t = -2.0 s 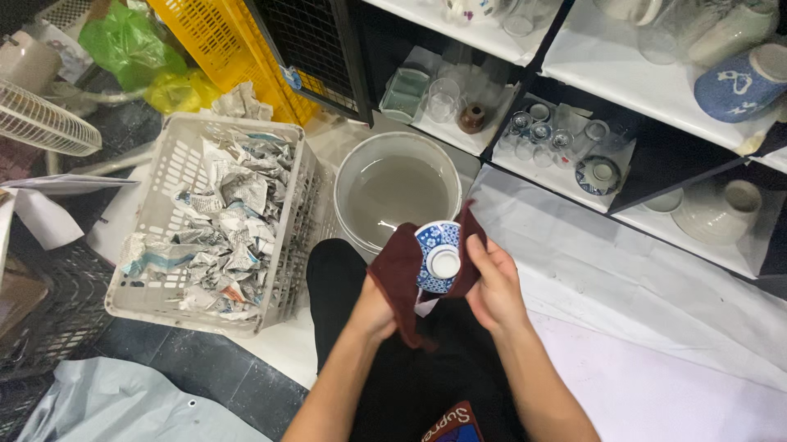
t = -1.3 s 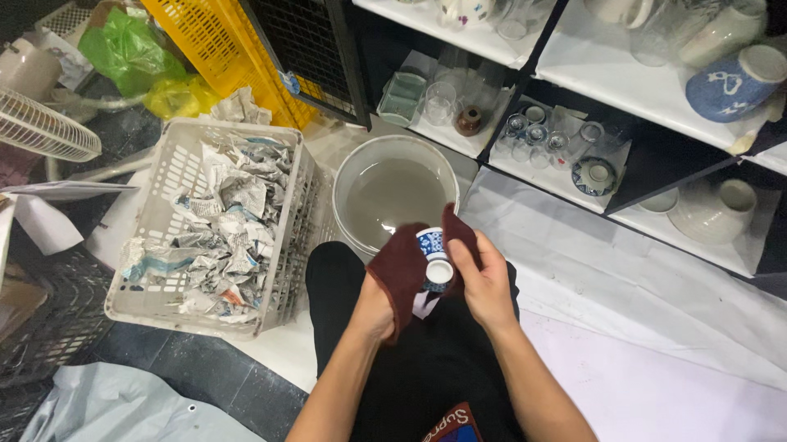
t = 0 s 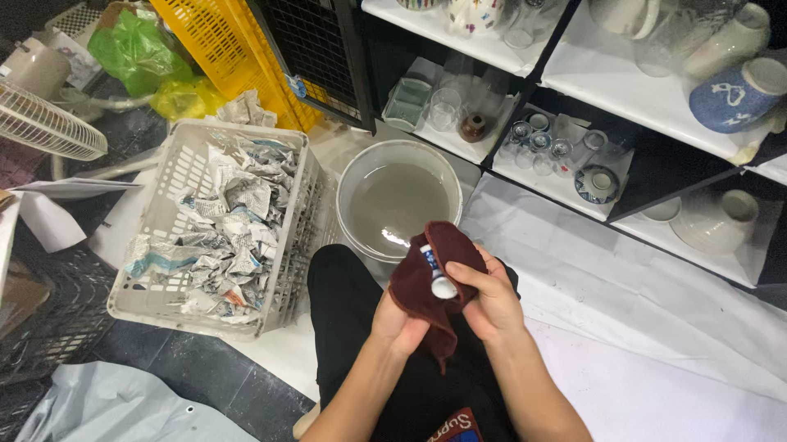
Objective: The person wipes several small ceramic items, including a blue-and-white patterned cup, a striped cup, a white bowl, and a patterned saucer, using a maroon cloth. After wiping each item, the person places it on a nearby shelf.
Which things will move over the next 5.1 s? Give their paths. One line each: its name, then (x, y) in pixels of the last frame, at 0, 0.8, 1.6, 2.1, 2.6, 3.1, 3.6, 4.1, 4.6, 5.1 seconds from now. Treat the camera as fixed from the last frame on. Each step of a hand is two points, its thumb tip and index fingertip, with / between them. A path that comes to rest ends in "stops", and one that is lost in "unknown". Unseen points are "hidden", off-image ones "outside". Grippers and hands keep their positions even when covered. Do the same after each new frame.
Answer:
maroon cloth: (424, 280) (428, 275) (428, 250) (417, 254) (418, 251) (421, 267) (413, 258) (410, 264) (404, 252) (415, 270)
blue-and-white patterned ceramic lid: (439, 277) (453, 290) (445, 289) (432, 258) (437, 285) (425, 262) (426, 266) (429, 300) (420, 283) (409, 260)
left hand: (414, 264)/(429, 252) (438, 278)/(437, 258) (428, 244)/(435, 251) (407, 233)/(417, 242) (416, 239)/(429, 250) (392, 243)/(409, 246) (400, 240)/(410, 245) (412, 244)/(424, 257) (401, 236)/(413, 250) (376, 239)/(399, 244)
right hand: (453, 266)/(454, 246) (450, 262)/(450, 266) (446, 242)/(444, 260) (451, 246)/(445, 240) (435, 242)/(435, 261) (457, 245)/(443, 244) (445, 243)/(432, 251) (423, 248)/(431, 272) (417, 238)/(423, 255) (432, 249)/(423, 246)

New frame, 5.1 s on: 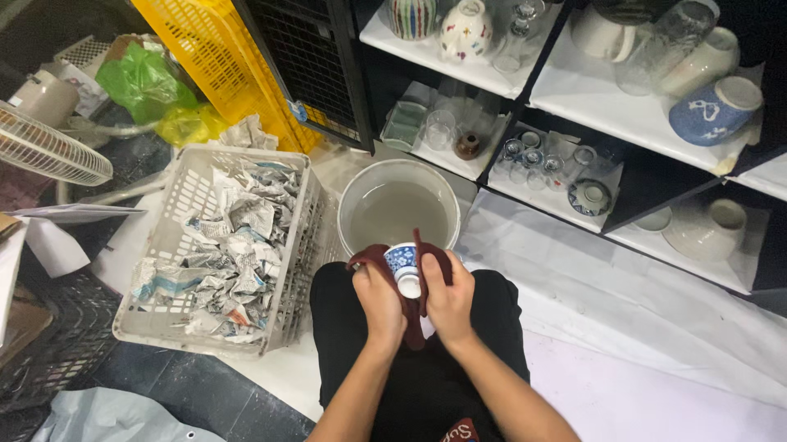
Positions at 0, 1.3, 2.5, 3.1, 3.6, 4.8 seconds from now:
maroon cloth: (412, 280) (403, 275) (415, 262) (403, 262) (412, 274) (405, 273)
blue-and-white patterned ceramic lid: (406, 270) (404, 266) (430, 264) (440, 262) (438, 264) (428, 260)
left hand: (373, 251)/(396, 255) (366, 252)/(388, 253) (395, 246)/(411, 244) (413, 270)/(408, 236) (414, 275)/(413, 247) (409, 272)/(403, 246)
right hand: (427, 258)/(419, 256) (427, 247)/(418, 253) (457, 250)/(447, 244) (478, 236)/(456, 226) (462, 245)/(450, 233) (461, 270)/(456, 253)

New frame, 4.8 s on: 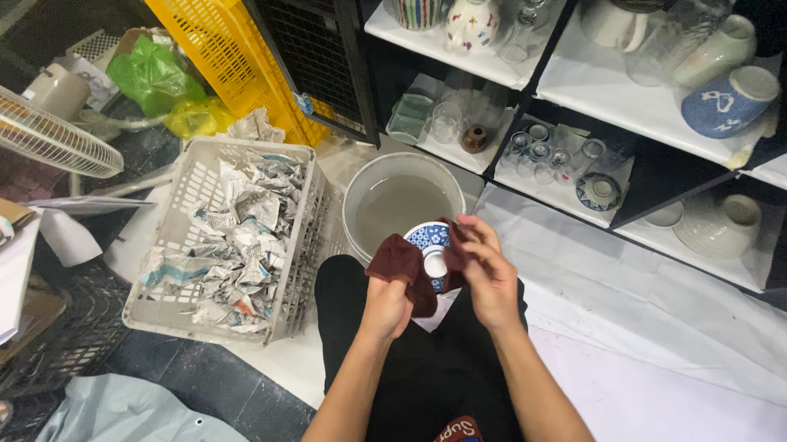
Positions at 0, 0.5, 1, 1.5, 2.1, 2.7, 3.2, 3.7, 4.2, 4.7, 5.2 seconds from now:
maroon cloth: (408, 266) (411, 261) (421, 260) (422, 262) (425, 268) (425, 268) (430, 273) (413, 263) (420, 254) (420, 258) (418, 260)
blue-and-white patterned ceramic lid: (432, 254) (434, 249) (441, 247) (439, 245) (443, 253) (436, 251) (448, 259) (437, 266) (426, 248) (408, 254) (416, 280)
left hand: (412, 266)/(407, 241) (420, 267)/(413, 247) (428, 268)/(421, 247) (432, 264)/(429, 252) (430, 277)/(430, 261) (429, 272)/(430, 265) (437, 283)/(441, 267) (419, 255)/(419, 245) (406, 250)/(433, 226) (387, 248)/(436, 233) (413, 269)/(422, 243)
right hand: (464, 264)/(459, 247) (445, 265)/(454, 234) (453, 270)/(468, 236) (459, 260)/(468, 240) (454, 279)/(451, 231) (455, 266)/(480, 220) (460, 275)/(457, 233) (456, 266)/(446, 245) (441, 282)/(437, 249) (430, 301)/(408, 266) (429, 309)/(438, 279)

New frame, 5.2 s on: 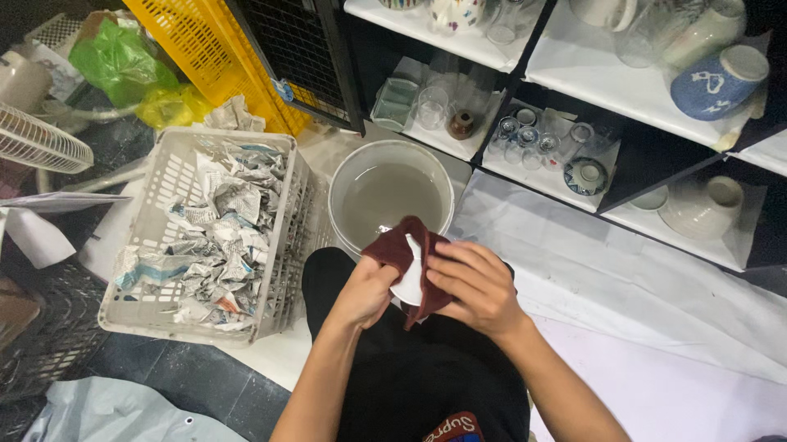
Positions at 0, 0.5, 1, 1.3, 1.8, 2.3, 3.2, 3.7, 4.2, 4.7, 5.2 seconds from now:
maroon cloth: (412, 252) (414, 244) (420, 233) (425, 249) (429, 250) (455, 276) (471, 231) (526, 215) (533, 222) (521, 224) (464, 264)
blue-and-white patterned ceramic lid: (409, 273) (423, 276) (419, 265) (416, 268) (416, 267) (436, 272) (518, 207) (585, 98) (575, 71) (578, 60) (578, 60)
left hand: (406, 261)/(415, 233) (407, 258)/(414, 245) (384, 246)/(418, 231) (390, 240)/(410, 221) (390, 243)/(411, 227) (423, 253)/(430, 230) (443, 200)/(468, 198) (496, 189)/(523, 183) (502, 190)/(526, 186) (480, 189)/(513, 189) (417, 238)/(449, 224)
right hand: (424, 303)/(433, 272) (439, 253)/(442, 241) (437, 241)/(444, 230) (419, 277)/(431, 230) (430, 257)/(434, 231) (456, 245)/(446, 239) (526, 229)/(532, 218) (603, 120)/(598, 119) (575, 98)/(571, 87) (572, 86)/(576, 72) outside

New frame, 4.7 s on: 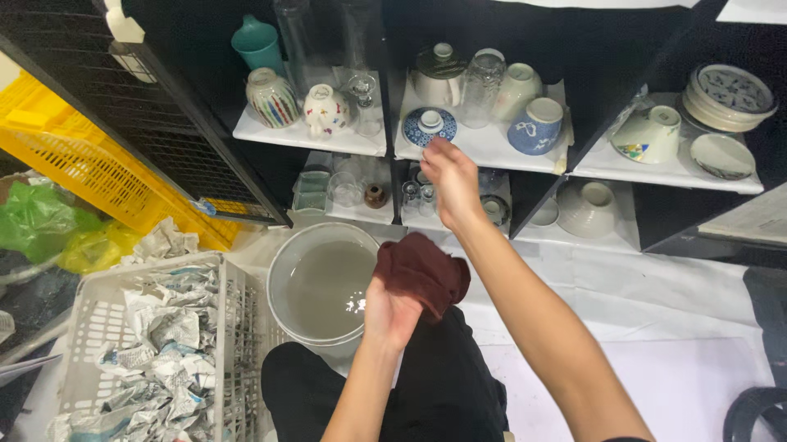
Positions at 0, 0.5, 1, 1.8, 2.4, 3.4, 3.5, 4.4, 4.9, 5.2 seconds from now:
maroon cloth: (423, 273) (383, 322) (392, 257) (408, 250) (325, 301) (317, 329) (321, 330) (339, 309) (346, 310) (346, 311)
dark striped ceramic lid with white knob: (440, 60) hidden hidden (440, 41) (369, 238) (325, 298) (326, 299) (322, 276) (336, 279) (347, 280)
left hand: (380, 253)/(408, 245) (336, 312)/(361, 291) (389, 255)/(385, 237) (401, 249)/(410, 231) (292, 303)/(307, 286) (335, 332)/(321, 307) (334, 328)/(320, 312) (308, 296)/(305, 284) (323, 305)/(312, 287) (340, 317)/(332, 293)
right hand: (430, 152)/(433, 139) (449, 52)/(452, 47) (441, 63)/(437, 63) (435, 47)/(448, 30) (380, 230)/(371, 237) (326, 316)/(333, 291) (327, 319)/(331, 292) (370, 277)/(355, 282) (364, 290)/(355, 270) (369, 288)/(361, 282)

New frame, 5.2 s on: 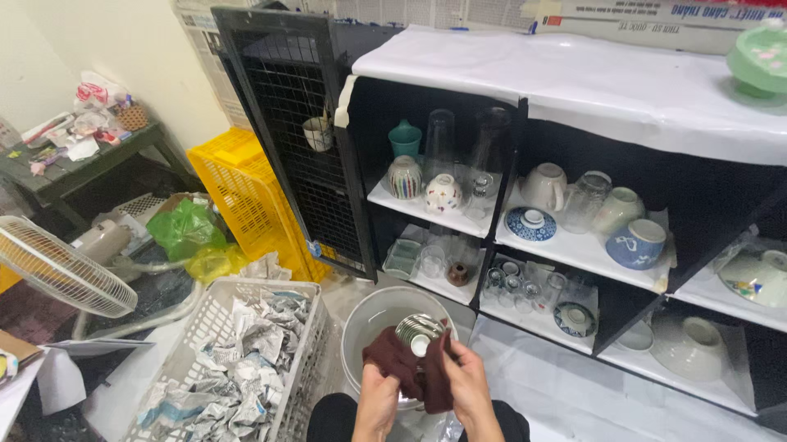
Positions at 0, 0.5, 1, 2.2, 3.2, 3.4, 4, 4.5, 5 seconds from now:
maroon cloth: (412, 366) (410, 366) (395, 364) (421, 363) (423, 366) (427, 364) (422, 370) (401, 373) (395, 371)
dark striped ceramic lid with white knob: (419, 336) (423, 337) (412, 341) (440, 331) (448, 330) (448, 331) (440, 329) (422, 336) (418, 339)
left hand: (407, 369)/(404, 344) (397, 374)/(394, 353) (403, 373)/(396, 355) (440, 372)/(413, 334) (448, 374)/(415, 338) (452, 373)/(423, 338) (440, 371)/(407, 335) (425, 368)/(402, 342) (421, 363)/(389, 337)
right hand: (439, 350)/(431, 343) (445, 347)/(440, 335) (425, 359)/(420, 347) (450, 349)/(449, 344) (456, 350)/(455, 342) (459, 349)/(458, 341) (451, 348)/(446, 345) (430, 356)/(427, 351) (427, 362)/(425, 346)

